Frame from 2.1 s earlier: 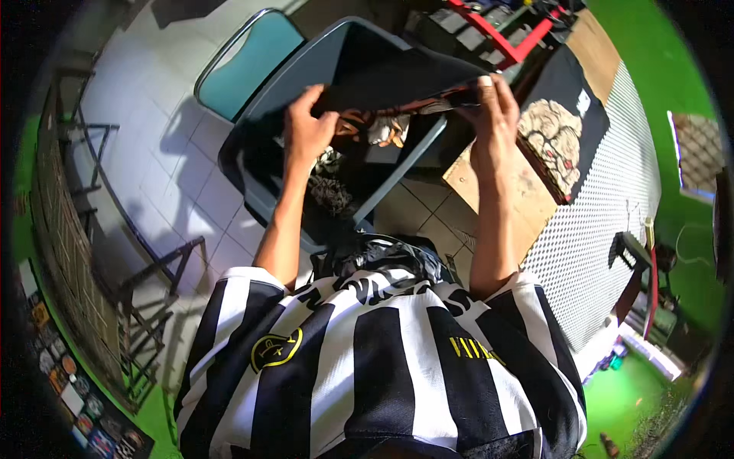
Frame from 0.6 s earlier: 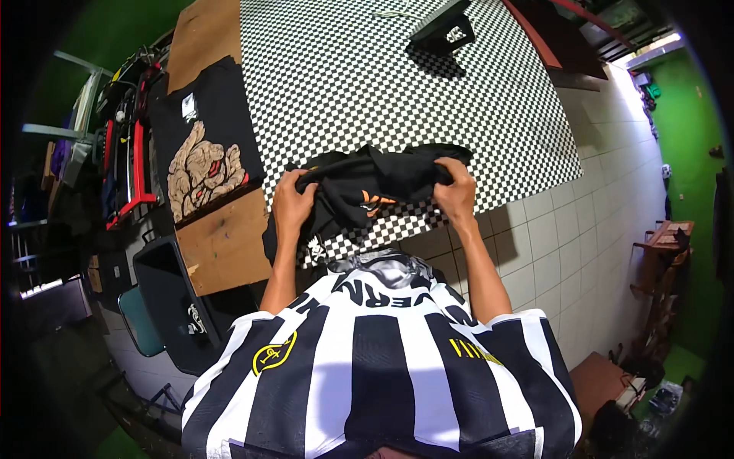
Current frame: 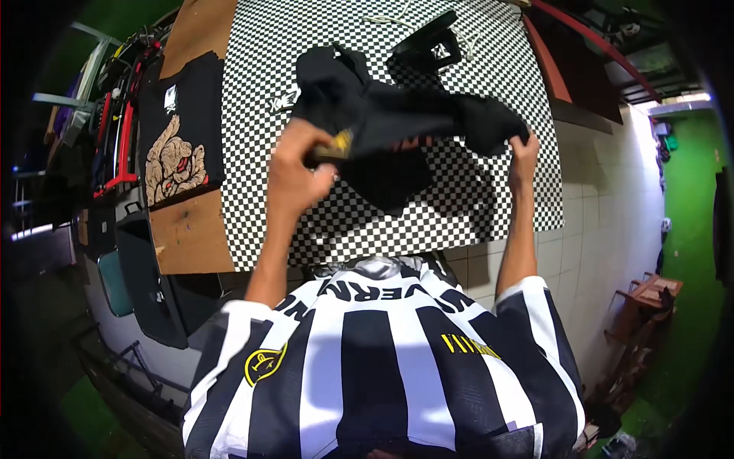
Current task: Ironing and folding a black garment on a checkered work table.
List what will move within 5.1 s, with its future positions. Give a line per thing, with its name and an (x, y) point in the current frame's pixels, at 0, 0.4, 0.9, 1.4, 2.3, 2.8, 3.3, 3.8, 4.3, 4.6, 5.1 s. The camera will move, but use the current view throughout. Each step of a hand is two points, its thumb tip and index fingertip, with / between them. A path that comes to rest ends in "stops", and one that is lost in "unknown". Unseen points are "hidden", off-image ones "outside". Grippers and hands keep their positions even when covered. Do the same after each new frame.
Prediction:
black printed T-shirt: (396, 118) (385, 148) (385, 148) (365, 153) (383, 144) (387, 59) (414, 92) (415, 70) (415, 41) (418, 95) (419, 146)
black electric iron: (428, 46) (428, 46) (420, 40) (382, 4) (374, 9) stops
left hand: (318, 155)/(325, 134) (349, 187)/(344, 172) (362, 139)/(357, 124) (357, 114)/(336, 99) (226, 124)/(228, 113) (195, 63)/(208, 52) (392, 132)/(405, 126) (269, 37)/(284, 37) outside/(239, 33) (253, 146)/(249, 192) (297, 136)/(276, 130)
right hand: (511, 135)/(513, 123) (484, 126)/(488, 107) (427, 74)/(431, 60) (396, 33)/(400, 25) (484, 103)/(486, 106) (538, 35)/(540, 32) (391, 170)/(411, 137) (446, 121)/(441, 106) (550, 20)/(553, 16) (571, 131)/(570, 128) (516, 143)/(530, 136)

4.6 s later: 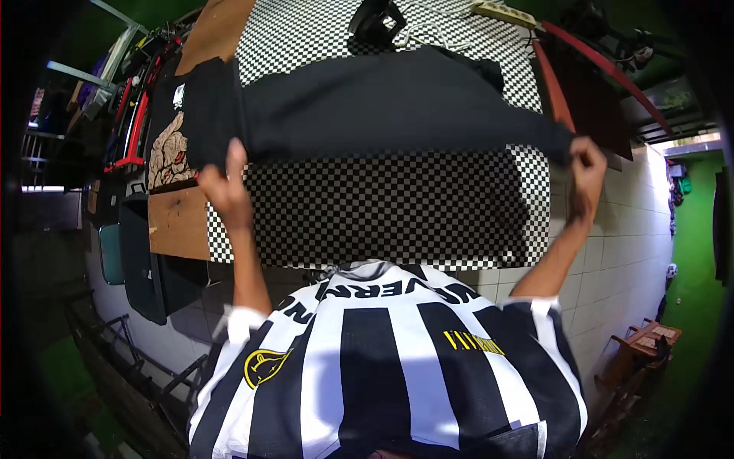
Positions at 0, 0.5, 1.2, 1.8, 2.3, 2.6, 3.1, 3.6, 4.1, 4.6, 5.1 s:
black printed T-shirt: (384, 106) (407, 160) (414, 188) (412, 186) (401, 180) (404, 181) (405, 200) (400, 172) (400, 177) (398, 159) (399, 154)
left hand: (246, 140)/(238, 182) (297, 137)/(279, 128) (311, 146)/(302, 147) (300, 119)/(295, 118) (278, 97)/(268, 107) (291, 96)/(281, 102) (293, 137)/(283, 131) (234, 112)/(236, 108) (261, 69)/(250, 67) (276, 240)/(259, 234) (273, 225)/(262, 228)
right hand: (570, 162)/(569, 159) (516, 172)/(533, 166) (521, 159)/(529, 152) (536, 143)/(540, 146) (537, 128)/(538, 140) (533, 122)/(541, 129) (540, 160)/(546, 157) (569, 140)/(565, 141) (547, 105)/(552, 104) (527, 239)/(539, 233) (520, 234)/(528, 237)

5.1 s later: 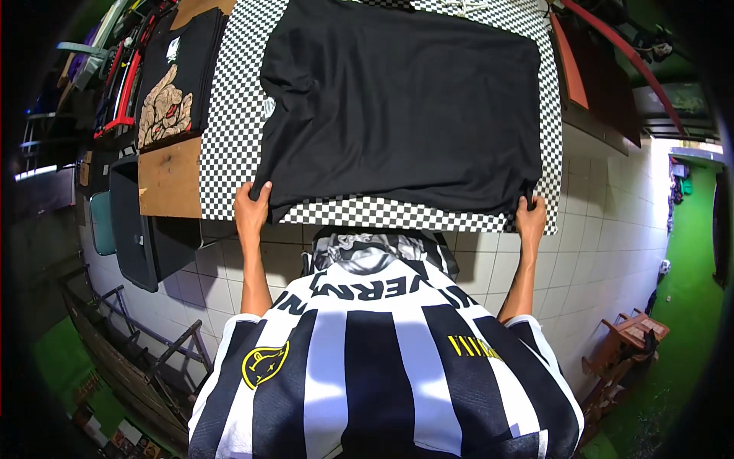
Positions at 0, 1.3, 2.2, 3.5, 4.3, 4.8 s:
black printed T-shirt: (401, 109) (391, 115) (386, 101) (403, 112) (417, 99) (413, 107)
left hand: (268, 182)/(257, 186) (250, 156)/(242, 162) (227, 149)/(228, 153) (271, 195)/(274, 199) (310, 93)/(300, 92) (288, 90)/(277, 85)
right hand: (523, 198)/(530, 202) (539, 169)/(542, 169) (537, 186)/(538, 186) (388, 218)/(380, 212) (446, 198)/(441, 194) (479, 210)/(476, 207)

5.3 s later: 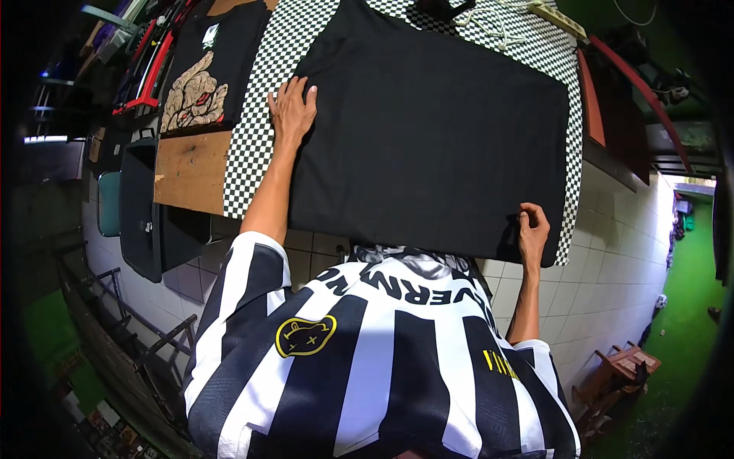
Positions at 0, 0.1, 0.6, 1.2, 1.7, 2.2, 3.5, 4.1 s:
left hand: (315, 90)/(301, 77) (315, 85)/(301, 73) (298, 113)/(283, 121) (302, 96)/(289, 99) (310, 49)/(303, 55) (317, 57)/(312, 46) (291, 157)/(277, 152) (316, 164)/(308, 137)
right hand: (523, 211)/(521, 206) (530, 202)/(527, 197) (510, 165)/(505, 160) (352, 200)/(338, 173) (357, 183)/(351, 154) (312, 208)/(301, 182) (363, 213)/(348, 184) (434, 189)/(437, 159)

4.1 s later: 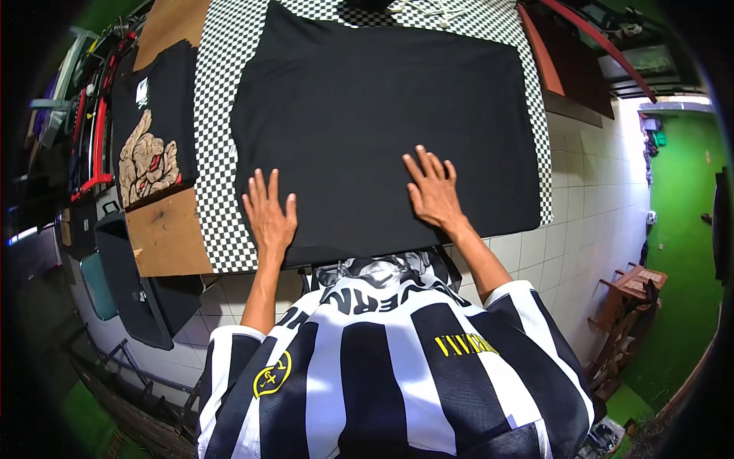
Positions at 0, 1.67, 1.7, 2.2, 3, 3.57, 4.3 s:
left hand: (290, 194)/(274, 169) (363, 149)/(350, 126) (364, 151)/(351, 128) (354, 126)/(348, 108) (336, 41)/(329, 40) (405, 161)/(394, 130) unknown
right hand: (412, 187)/(408, 157) (483, 100)/(494, 94) (485, 100)/(494, 96) (506, 72)/(514, 60) (501, 55)/(505, 48) (458, 149)/(462, 122) (395, 158)/(397, 126)

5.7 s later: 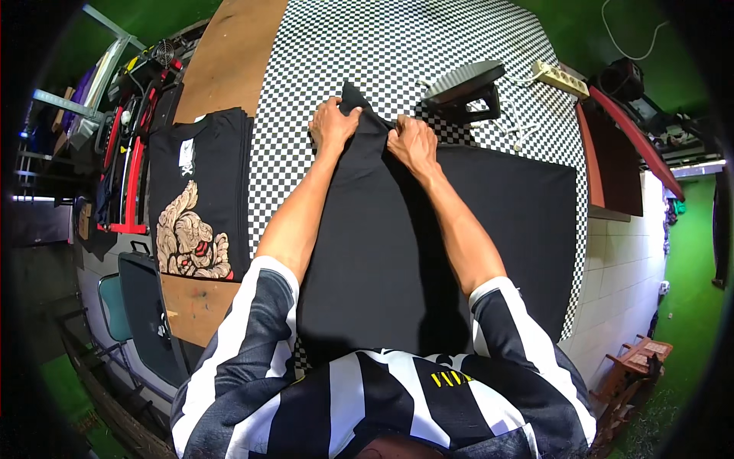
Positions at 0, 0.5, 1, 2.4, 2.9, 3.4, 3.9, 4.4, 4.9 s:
black printed T-shirt: (424, 241) (432, 243) (432, 242) (434, 230) (438, 227) (418, 214) (403, 210) (392, 219) (409, 216)
left hand: (356, 106)/(343, 102) (340, 98)/(333, 87) (346, 85)/(340, 80) (383, 217)/(372, 181) (373, 270)/(368, 239) (363, 261)/(348, 232) (375, 278)/(363, 250) (414, 315)/(425, 288) (435, 275)/(436, 242)
right hand: (398, 131)/(405, 130) (404, 117)/(403, 110) (389, 127)/(391, 106) (429, 271)/(441, 245) (420, 279)/(427, 251) (489, 282)/(502, 259) (496, 280)/(508, 260) (461, 285)/(472, 259) (450, 253)/(459, 224)

